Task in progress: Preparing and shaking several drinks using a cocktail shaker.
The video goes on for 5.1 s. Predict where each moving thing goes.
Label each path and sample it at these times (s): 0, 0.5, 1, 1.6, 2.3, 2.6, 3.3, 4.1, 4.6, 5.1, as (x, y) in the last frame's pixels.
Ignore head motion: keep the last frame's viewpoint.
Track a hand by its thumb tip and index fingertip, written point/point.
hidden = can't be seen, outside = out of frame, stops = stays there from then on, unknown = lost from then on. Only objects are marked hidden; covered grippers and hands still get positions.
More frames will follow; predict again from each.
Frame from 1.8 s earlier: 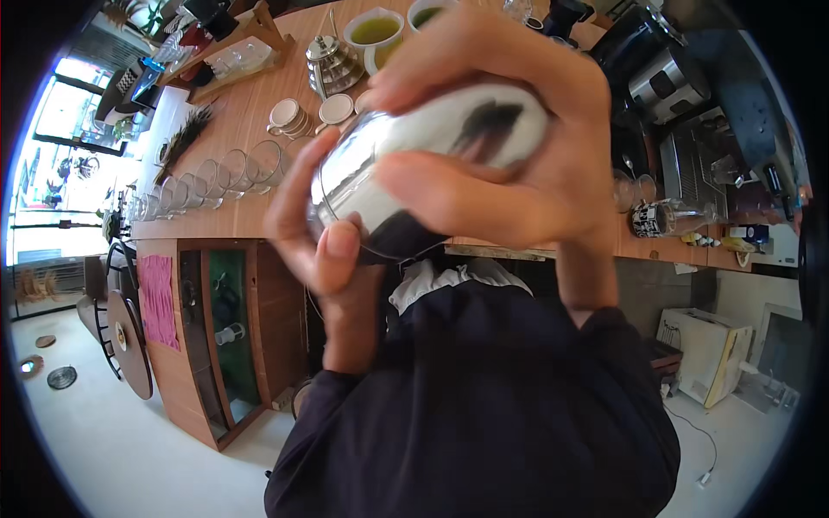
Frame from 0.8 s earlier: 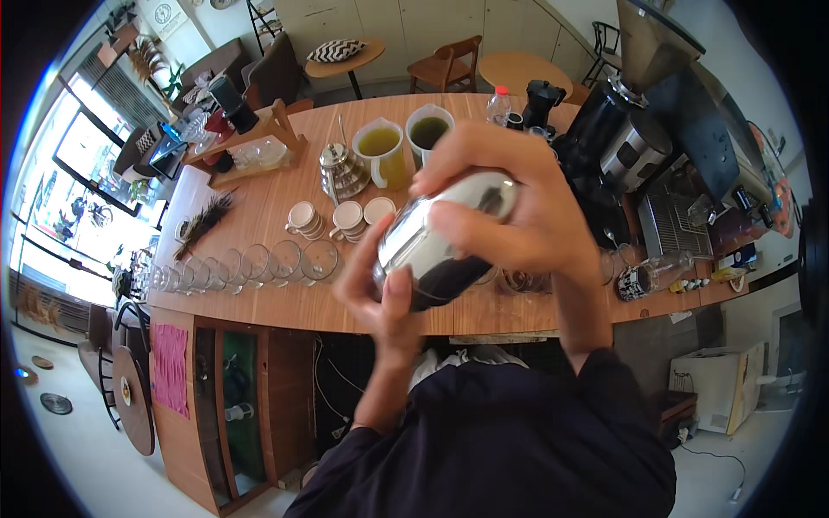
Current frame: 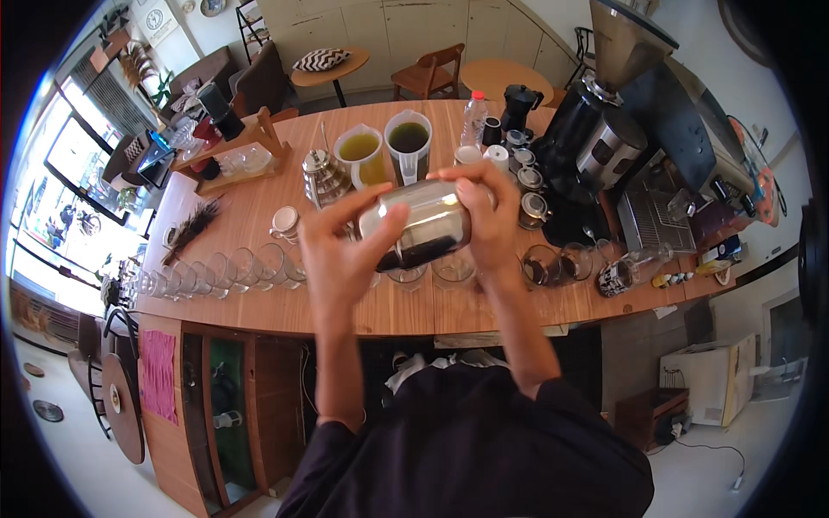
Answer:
steel cocktail shaker cup: (433, 220) (440, 252) (444, 284) (442, 321) (470, 299) (461, 311) (433, 334) (507, 276) (509, 274) (503, 241)
steel cocktail shaker lid: (370, 231) (357, 280) (405, 255) (420, 271) (500, 224) (490, 234) (468, 252) (545, 202) (549, 207) (568, 196)
left hand: (379, 198)/(381, 184) (346, 260)/(379, 204) (453, 312)/(433, 227) (465, 316)/(432, 248) (438, 340)/(391, 259) (421, 358)/(419, 258) (393, 417)/(400, 285) (319, 326)/(328, 251) (393, 295)/(402, 228) (416, 275)/(447, 210)
right hand: (461, 180)/(447, 182) (447, 230)/(440, 210) (470, 261)/(441, 246) (439, 366)/(437, 246) (472, 329)/(509, 186) (460, 340)/(509, 194) (438, 379)/(497, 203) (536, 266)/(535, 185) (526, 272)/(563, 188) (518, 245)/(588, 183)

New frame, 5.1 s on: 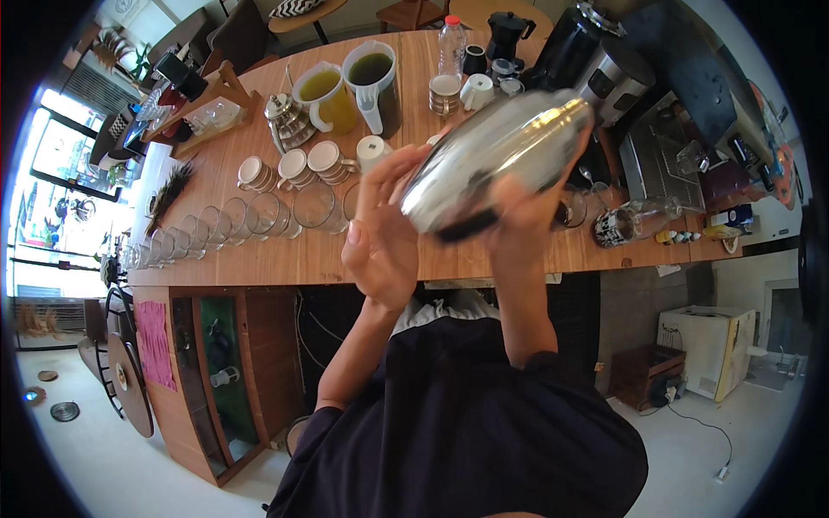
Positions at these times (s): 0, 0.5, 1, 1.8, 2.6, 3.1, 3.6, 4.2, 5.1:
steel cocktail shaker cup: (466, 179) (467, 169) (429, 235) (429, 238) (405, 302) (416, 274) (387, 337) (409, 291) (484, 256)
steel cocktail shaker lid: (552, 126) (559, 130) (504, 161) (510, 151) (367, 261) (309, 289) (371, 305) (360, 331) (316, 287)
left hand: (347, 223)/(400, 143) (286, 234)/(355, 154) (274, 246)/(346, 180) (294, 221)/(378, 177) (402, 323)/(400, 197) (358, 358)/(301, 229) (361, 370)/(408, 301) (429, 324)/(357, 268) (321, 279)/(315, 261)
right hand: (482, 185)/(581, 113) (505, 172)/(552, 117) (465, 221)/(522, 147) (436, 227)/(547, 132) (414, 331)/(345, 216) (410, 334)/(423, 224) (406, 367)/(379, 317) (385, 313)/(418, 252) (455, 290)/(482, 235)

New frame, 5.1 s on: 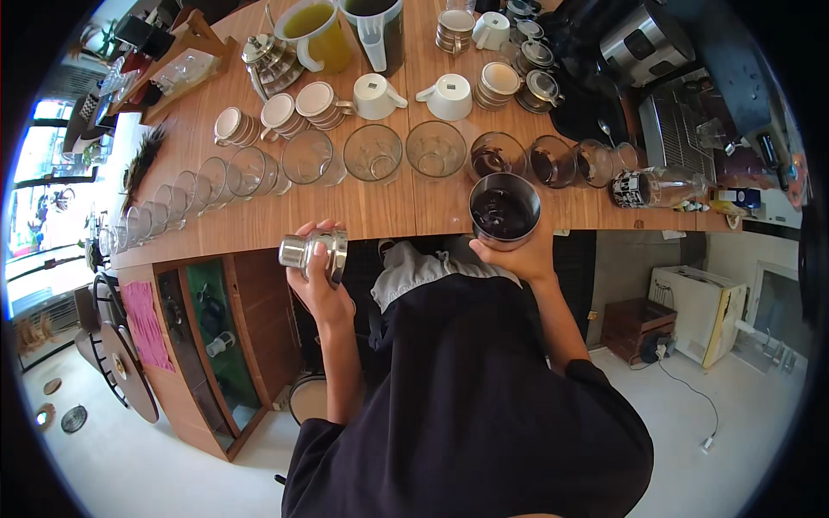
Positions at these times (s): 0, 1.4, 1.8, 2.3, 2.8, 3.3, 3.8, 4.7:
steel cocktail shaker cup: (504, 211) (462, 170) (462, 172) (463, 174) (463, 173) (461, 171) (460, 166) (459, 164)
steel cocktail shaker lid: (315, 254) (315, 233) stops
left hand: (320, 245)/(311, 224) (316, 222)/(313, 207) stops
right hand: (472, 249)/(500, 187) (462, 209)/(495, 153) (465, 212)/(498, 156) (467, 214)/(498, 157) (467, 213)/(501, 155) (470, 210)/(501, 158) (471, 208)/(501, 145) (472, 206)/(498, 144)

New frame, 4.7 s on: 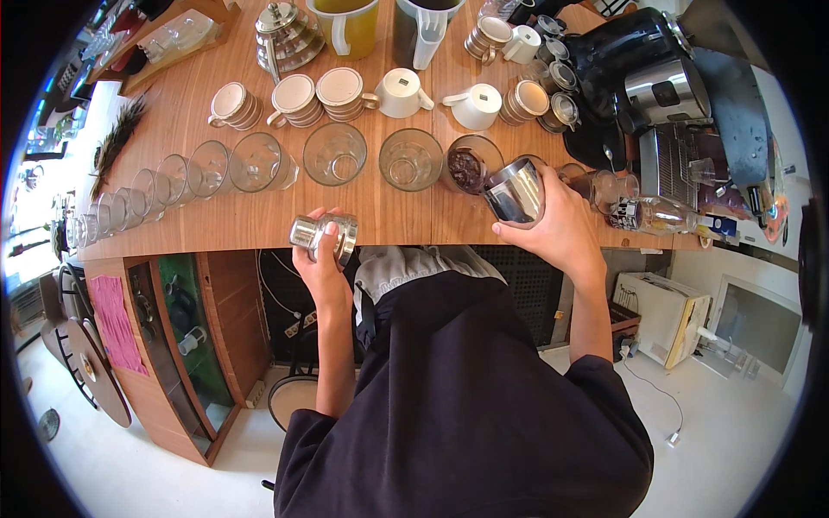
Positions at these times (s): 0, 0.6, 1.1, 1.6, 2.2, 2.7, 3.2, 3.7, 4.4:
steel cocktail shaker cup: (516, 192) (575, 255) (579, 232) stops
steel cocktail shaker lid: (324, 237) (362, 239) (460, 237) (483, 249) (502, 250) (516, 269) (517, 266) (509, 262) (502, 261)
glass carafe with printed label: (652, 215) (652, 215) (652, 215) (652, 215) (644, 211) (633, 237) (624, 241) stops
left hand: (325, 225)/(320, 211) (373, 233)/(359, 210) (486, 243)/(467, 220) (503, 255)/(488, 232) (520, 254)/(499, 232) (533, 264)/(508, 250) (535, 262)/(511, 248) (526, 256)/(502, 242) (518, 254)/(496, 241)
right hand: (503, 225)/(531, 166) (532, 263)/(586, 231) (537, 234)/(577, 216) (565, 259)/(599, 240) (601, 206)/(637, 195) (617, 258)/(622, 212) (628, 259)/(624, 214) (633, 261)/(628, 217) (638, 260)/(632, 216)

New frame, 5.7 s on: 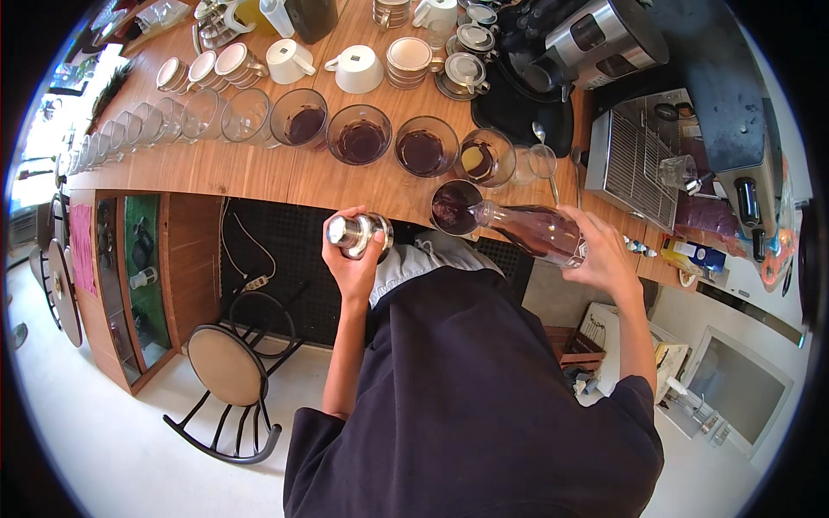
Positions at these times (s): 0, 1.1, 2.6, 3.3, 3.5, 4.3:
steel cocktail shaker lid: (358, 234) (357, 234) (430, 222) (448, 216) (449, 216) (437, 215)
glass carafe with printed label: (532, 231) (533, 231) (562, 220) (584, 218) stops
left hand: (381, 232)/(354, 212) (379, 231)/(354, 214) (454, 225)/(436, 196) (469, 217)/(456, 188) (470, 216)/(457, 187) (460, 219)/(443, 184)
right hand: (570, 269)/(563, 209) (572, 269)/(565, 209) (544, 245)/(572, 197) (546, 227)/(587, 197) (547, 220)/(597, 200) (546, 220)/(584, 201)

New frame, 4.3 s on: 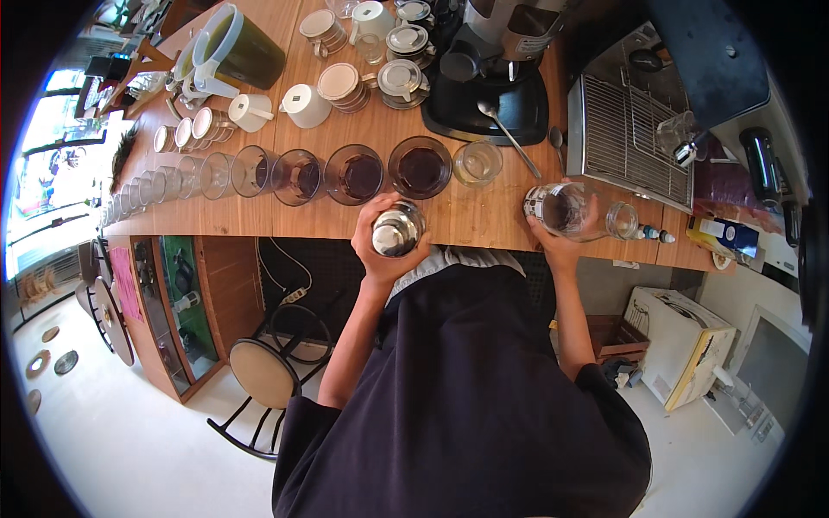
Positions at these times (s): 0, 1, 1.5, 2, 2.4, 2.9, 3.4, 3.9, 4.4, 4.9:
steel cocktail shaker cup: (407, 223) (407, 235) (405, 231) (404, 231) (410, 240) (435, 268) (488, 280) (527, 333) (485, 366) (304, 339)
steel cocktail shaker lid: (395, 232) (424, 237) (421, 240) (419, 239) (431, 238) (471, 241) (500, 228) (545, 278) (505, 312) (289, 297)
left hand: (424, 231)/(393, 201) (435, 248)/(413, 201) (435, 248)/(417, 203) (436, 244)/(419, 199) (438, 264)/(425, 199) (473, 280)/(446, 212) (515, 300)/(504, 231) (527, 350)/(538, 251) (482, 381)/(514, 295) (342, 357)/(317, 263)
right hand: (529, 216)/(575, 187) (395, 242)/(408, 223) (393, 238)/(398, 227) (394, 235)/(404, 222) (440, 269)/(417, 216) (424, 239)/(429, 240) (452, 242)/(466, 239) (520, 315)/(532, 311) (492, 388)/(475, 360) (327, 395)/(249, 288)

